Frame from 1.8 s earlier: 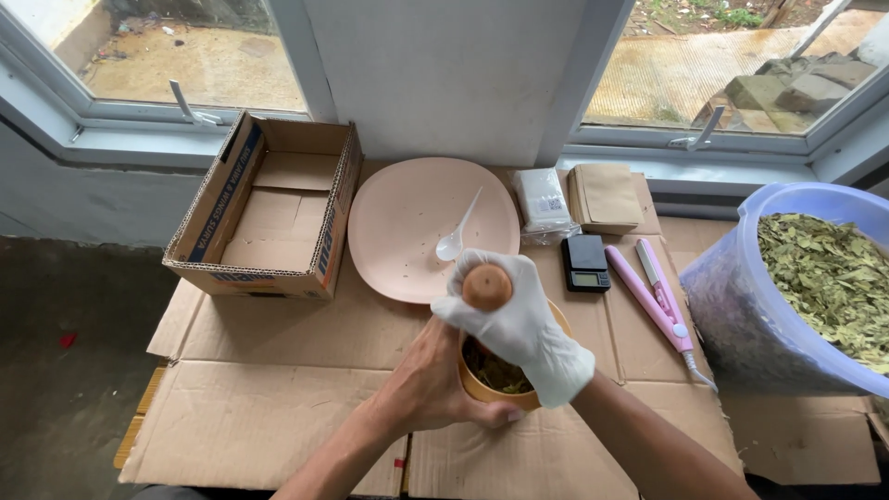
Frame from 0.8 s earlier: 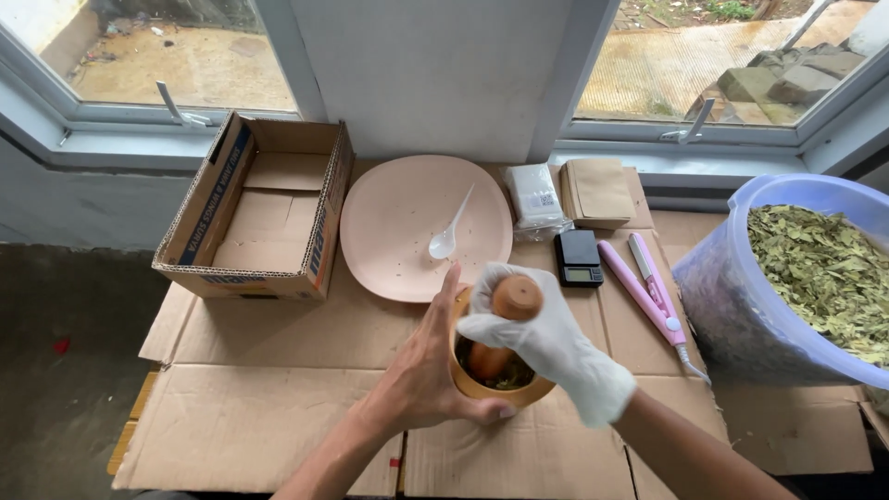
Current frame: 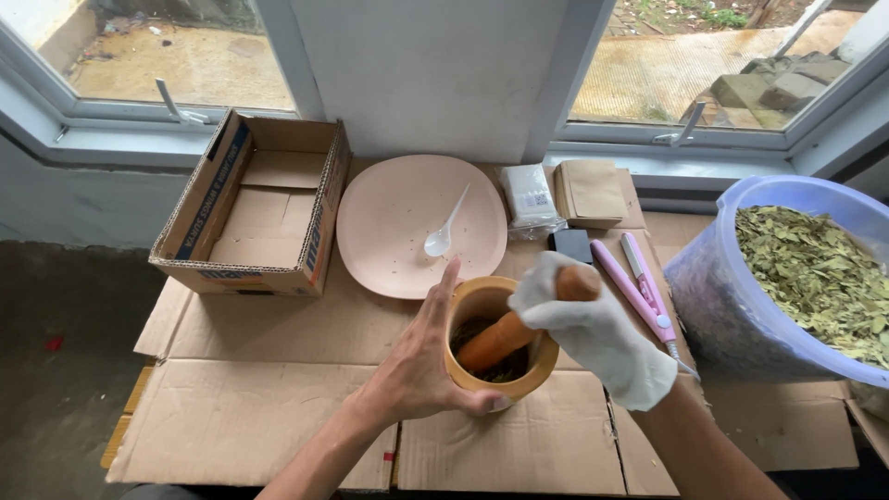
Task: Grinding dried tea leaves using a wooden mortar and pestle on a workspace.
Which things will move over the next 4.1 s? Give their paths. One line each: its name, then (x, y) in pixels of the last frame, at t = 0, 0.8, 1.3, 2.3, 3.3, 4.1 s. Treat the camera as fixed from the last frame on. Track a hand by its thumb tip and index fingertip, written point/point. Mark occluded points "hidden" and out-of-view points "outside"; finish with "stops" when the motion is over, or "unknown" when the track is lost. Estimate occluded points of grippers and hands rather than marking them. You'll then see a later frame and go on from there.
wooden pestle: (525, 325) (529, 357) (492, 324) (531, 339) (517, 339) (507, 318)
right hand: (522, 318)/(549, 307) (514, 402)/(543, 392) (468, 334)/(481, 308) (557, 350)/(568, 343) (525, 357)/(556, 350) (533, 268)/(514, 316)

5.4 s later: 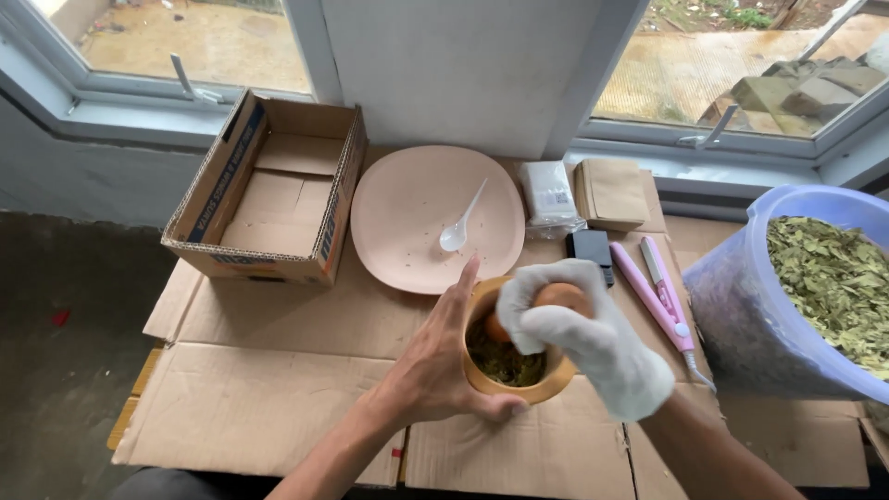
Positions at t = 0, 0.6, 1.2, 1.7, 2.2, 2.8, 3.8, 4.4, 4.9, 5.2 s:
wooden pestle: (535, 311) (523, 317) (515, 327) (510, 331) (525, 342) (511, 336) (512, 323) (525, 317) (540, 303) (506, 313)
left hand: (523, 409)/(471, 259) (519, 408)/(470, 260) (523, 410)/(466, 259) (523, 411)/(476, 265) (528, 404)/(466, 293) (490, 406)/(469, 272) (527, 408)/(468, 260) (526, 411)/(456, 261) stops
right hand: (518, 335)/(527, 343) (529, 260)/(543, 296) (475, 320)/(490, 343) (497, 306)/(504, 333) (501, 312)/(513, 354) (495, 282)/(500, 339) (494, 294)/(512, 329) (480, 283)/(502, 321) (502, 263)/(530, 313) (488, 261)/(496, 303)

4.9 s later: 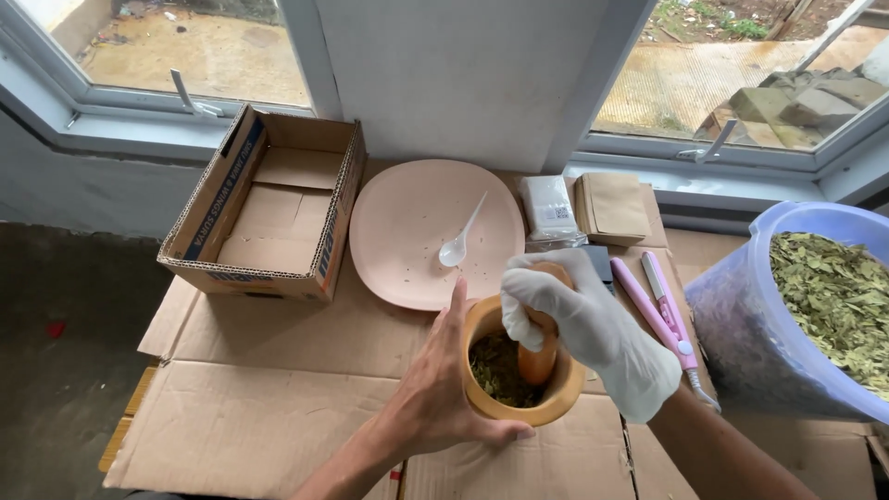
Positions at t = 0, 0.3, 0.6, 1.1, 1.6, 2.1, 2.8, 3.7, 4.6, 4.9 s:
wooden pestle: (542, 326) (508, 336) (555, 325) (515, 324) (518, 337) (542, 338) (591, 346) (544, 347) (506, 335) (515, 371)
wooden mortar: (521, 362) (517, 370) (519, 361) (519, 368) (519, 370) (527, 386) (527, 367) (520, 368) (517, 381) (520, 383)
left hand: (528, 436)/(456, 281) (530, 432)/(458, 276) (529, 431)/(458, 279) (530, 429)/(462, 276) (529, 432)/(456, 279) (531, 468)/(466, 307) (532, 435)/(464, 273) (532, 432)/(471, 274) (530, 431)/(496, 298) (532, 446)/(471, 273)
right hand: (503, 286)/(532, 336) (489, 283)/(497, 325) (539, 288)/(547, 333) (494, 284)/(501, 323) (496, 302)/(501, 335) (502, 343)/(519, 368) (608, 289)/(596, 336) (520, 312)/(529, 349) (462, 325)/(487, 351) (486, 322)/(498, 351)

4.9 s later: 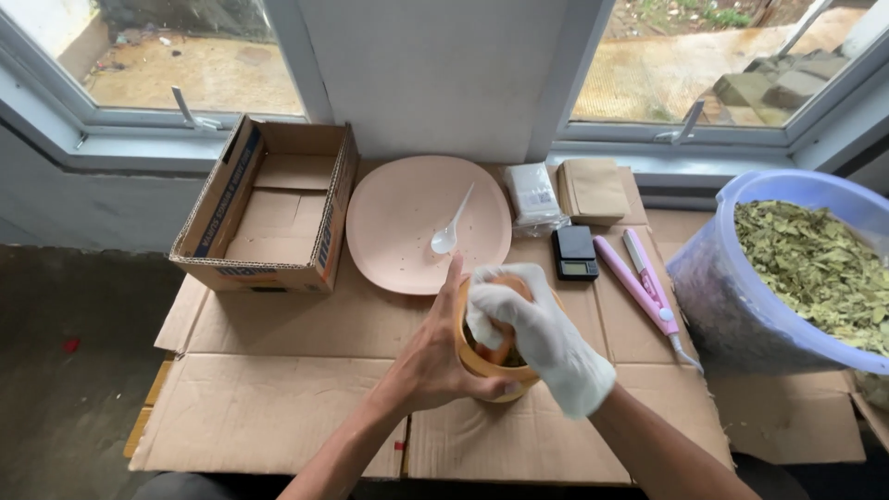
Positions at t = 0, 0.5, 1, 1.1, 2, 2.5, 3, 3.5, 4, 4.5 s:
wooden pestle: (499, 325) (494, 311) (498, 299) (496, 316) (513, 314) (531, 286) (509, 311) (509, 306) (517, 298) (505, 297)
left hand: (520, 396)/(459, 248) (519, 388)/(477, 272) (521, 386)/(473, 257) (519, 386)/(477, 270) (525, 394)/(459, 251) (524, 393)/(457, 249) (520, 386)/(461, 252) (523, 395)/(464, 247) (533, 395)/(462, 239) (523, 395)/(456, 247)
right hand: (471, 283)/(483, 309) (461, 303)/(480, 330) (472, 262)/(492, 299) (462, 281)/(487, 318) (506, 256)/(503, 291) (513, 241)/(515, 287) (470, 276)/(487, 316) (490, 259)/(494, 309) (467, 251)/(489, 296) (489, 234)/(487, 286)

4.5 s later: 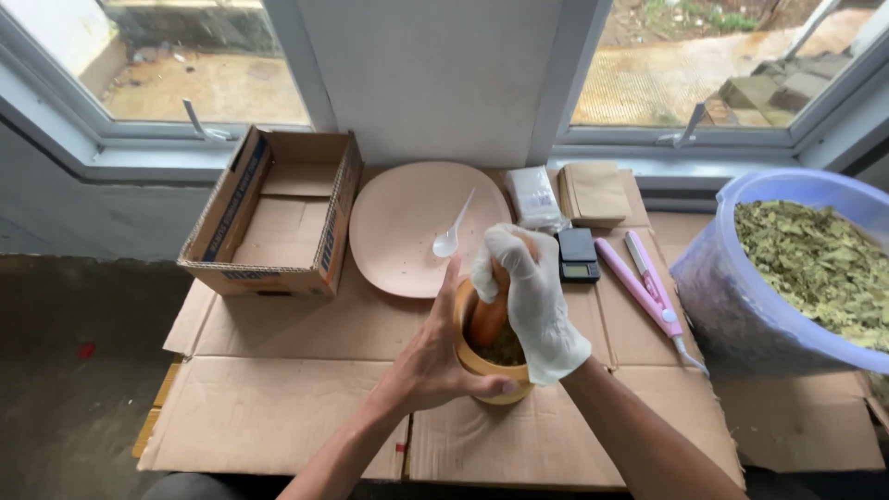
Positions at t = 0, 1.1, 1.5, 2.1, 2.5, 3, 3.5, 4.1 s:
wooden pestle: (497, 294) (499, 303) (499, 294) (511, 281) (492, 286) (513, 287) (502, 290) (537, 298)
right hand: (481, 233)/(480, 283) (477, 253)/(476, 300) (473, 248)/(483, 298) (474, 234)/(486, 280) (495, 212)/(485, 253) (538, 200)/(514, 239) (454, 271)/(469, 300) (504, 259)/(517, 305)

